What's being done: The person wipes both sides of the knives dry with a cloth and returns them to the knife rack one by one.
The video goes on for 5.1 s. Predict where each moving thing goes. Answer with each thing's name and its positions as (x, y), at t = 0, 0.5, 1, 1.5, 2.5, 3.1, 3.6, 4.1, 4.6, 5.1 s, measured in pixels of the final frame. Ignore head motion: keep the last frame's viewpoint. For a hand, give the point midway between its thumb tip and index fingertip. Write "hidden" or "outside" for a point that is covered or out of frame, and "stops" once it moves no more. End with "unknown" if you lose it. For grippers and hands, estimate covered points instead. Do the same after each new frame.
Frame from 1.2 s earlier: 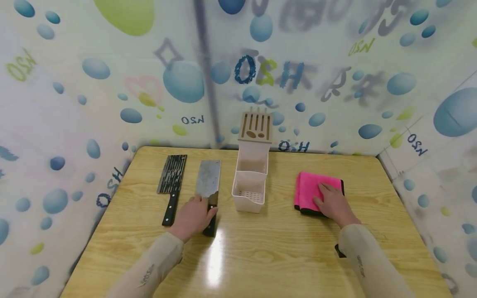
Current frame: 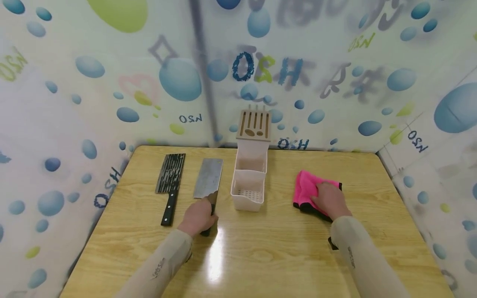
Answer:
silver cleaver with black handle: (208, 188) (204, 186) (205, 169) (218, 157) (253, 155) (255, 152) (257, 143) stops
pink cloth with black trim: (317, 194) (315, 196) (308, 188) (296, 172) (275, 156) (272, 152) (272, 148) (269, 151) (265, 157) (269, 153)
left hand: (208, 216) (200, 209) (197, 201) (206, 195) (237, 197) (241, 192) (242, 181) (244, 176) stops
right hand: (311, 196) (313, 195) (311, 181) (300, 166) (280, 149) (268, 147) (264, 145) (257, 149) (248, 162) (250, 157)

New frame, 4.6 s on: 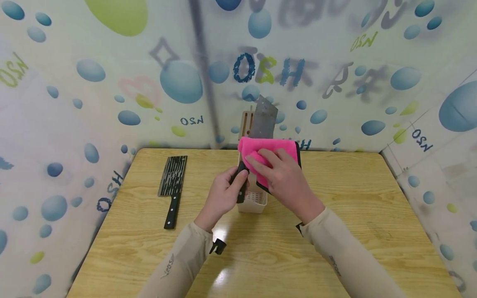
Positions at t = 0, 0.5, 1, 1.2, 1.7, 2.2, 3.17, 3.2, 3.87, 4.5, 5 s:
pink cloth with black trim: (268, 159) (272, 155) (270, 157) (271, 155) (271, 149) (272, 147) (274, 148) (274, 148) (274, 156) (273, 157) (279, 155)
right hand: (250, 164) (253, 159) (250, 164) (252, 160) (257, 153) (260, 149) (259, 151) (259, 151) (258, 159) (258, 160) (263, 158)

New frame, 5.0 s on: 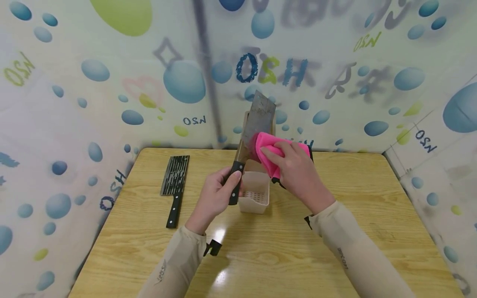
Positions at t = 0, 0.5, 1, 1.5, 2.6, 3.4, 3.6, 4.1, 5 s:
silver cleaver with black handle: (253, 141) (253, 139) (253, 145) (251, 145) (252, 149) (253, 149) (254, 149) (255, 150) (258, 151)
pink cloth with black trim: (281, 155) (280, 158) (286, 153) (282, 154) (291, 137) (292, 136) (292, 136) (295, 132) (296, 128)
right hand: (266, 158) (265, 161) (270, 154) (266, 157) (276, 137) (278, 135) (278, 135) (279, 133) (279, 129)

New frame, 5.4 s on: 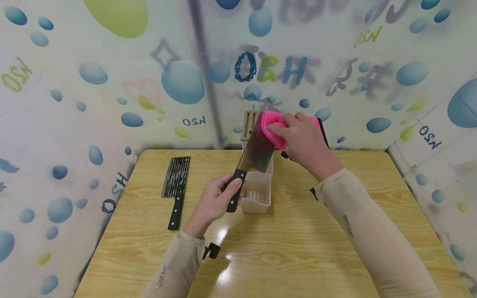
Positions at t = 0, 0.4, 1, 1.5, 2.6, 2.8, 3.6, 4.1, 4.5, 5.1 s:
pink cloth with black trim: (289, 132) (293, 127) (293, 123) (285, 132) (276, 143) (277, 140) (284, 133) (290, 128) stops
right hand: (272, 133) (275, 128) (275, 123) (265, 136) (256, 150) (256, 148) (266, 134) (273, 127) stops

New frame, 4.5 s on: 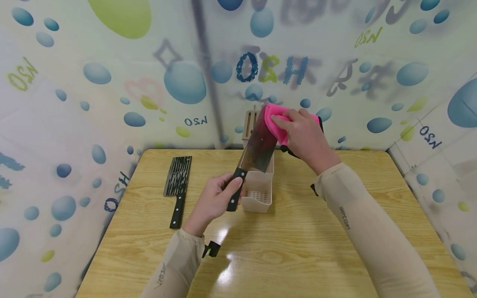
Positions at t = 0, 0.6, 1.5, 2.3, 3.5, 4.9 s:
pink cloth with black trim: (291, 127) (292, 128) (293, 125) (283, 135) (286, 136) (289, 137)
right hand: (274, 125) (275, 127) (278, 123) (265, 132) (270, 134) (271, 137)

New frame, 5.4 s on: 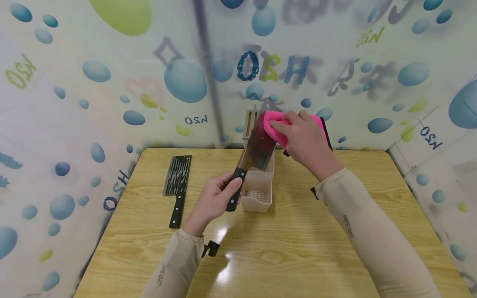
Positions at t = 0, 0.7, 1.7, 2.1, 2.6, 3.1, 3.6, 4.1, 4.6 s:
silver cleaver with black handle: (257, 149) (256, 149) (254, 143) (251, 139) (253, 137) (254, 133) (250, 132) stops
pink cloth with black trim: (293, 132) (288, 132) (271, 151) (269, 159) (273, 157) (279, 146) (274, 155) (276, 155) (283, 148)
left hand: (239, 183) (238, 184) (235, 174) (235, 171) (239, 169) (241, 168) (239, 165) (239, 165) (239, 169)
right hand: (273, 131) (269, 130) (252, 155) (248, 165) (250, 163) (258, 150) (251, 163) (253, 162) (262, 149)

